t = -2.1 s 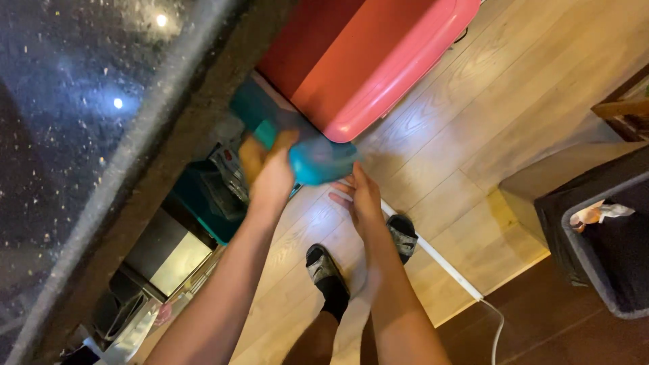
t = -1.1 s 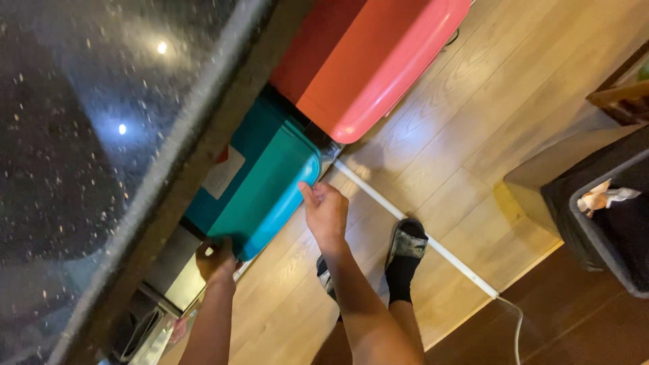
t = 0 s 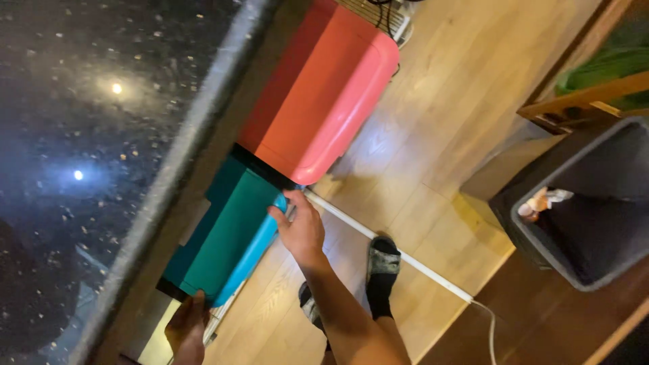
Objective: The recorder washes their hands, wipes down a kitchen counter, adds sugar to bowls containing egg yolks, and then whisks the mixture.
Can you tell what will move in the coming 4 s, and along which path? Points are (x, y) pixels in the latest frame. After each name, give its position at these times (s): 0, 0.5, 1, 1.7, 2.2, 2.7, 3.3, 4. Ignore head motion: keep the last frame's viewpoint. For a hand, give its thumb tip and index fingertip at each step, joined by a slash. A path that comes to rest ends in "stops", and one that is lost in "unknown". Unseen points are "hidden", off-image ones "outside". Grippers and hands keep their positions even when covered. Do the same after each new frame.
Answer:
teal plastic bin lid: (225, 231) (244, 253) (244, 253) hidden hidden hidden hidden hidden
left hand: (201, 294)/(204, 301) (421, 318)/(419, 294) unknown
right hand: (270, 210)/(286, 193) (513, 250)/(516, 254) (486, 247)/(463, 190) unknown

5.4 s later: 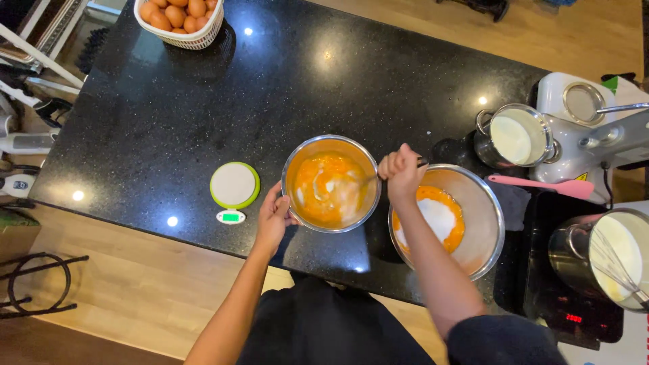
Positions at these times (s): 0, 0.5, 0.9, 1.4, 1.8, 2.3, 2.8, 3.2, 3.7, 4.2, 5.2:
small black-handled whisk: (373, 177) (362, 183) (373, 187) (368, 173) (369, 165) (377, 171) (372, 172) (353, 178) (357, 182) (354, 179) (322, 162)
left hand: (286, 199)/(285, 183) (286, 198)/(284, 182) (285, 198)/(283, 182) (287, 197)/(288, 182) (289, 193)/(291, 178) (289, 189)/(290, 175) (289, 189)/(291, 174) (288, 189)/(289, 174) (289, 189)/(291, 174) (289, 189)/(292, 174) (295, 187)/(299, 172)
right hand: (398, 152)/(396, 175) (391, 149)/(392, 175) (389, 147)/(395, 172) (375, 141)/(382, 166) (381, 139)/(384, 163) (390, 137)/(391, 163) (392, 141)/(394, 166) (388, 143)/(387, 166) (390, 145)/(389, 167) (389, 148)/(387, 171) (306, 140)/(314, 154)

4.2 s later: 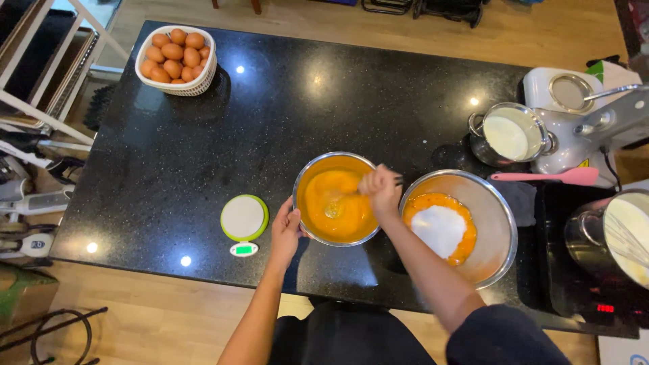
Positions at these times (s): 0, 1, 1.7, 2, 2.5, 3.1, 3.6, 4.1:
smaller steel mixing bowl: (340, 199) (348, 201) (344, 187) (343, 193) (342, 188) (342, 188) (343, 185) (342, 182)
small black-handled whisk: (359, 193) (326, 180) (362, 184) (372, 194) (379, 179) (362, 181) (361, 185) (366, 182)
left hand: (297, 211)/(298, 196) (303, 208)/(305, 193) (303, 208)/(300, 194) (290, 191)/(295, 185) (283, 185)/(294, 185) (283, 184)/(290, 185) (285, 175)/(294, 176) (284, 168)/(297, 172)
right hand: (388, 159)/(391, 182) (308, 162)/(318, 174) (387, 144)/(392, 169) (394, 149)/(394, 173) (394, 147)/(392, 171) (394, 146)/(394, 169) (396, 145)/(397, 168) (386, 143)/(392, 165)

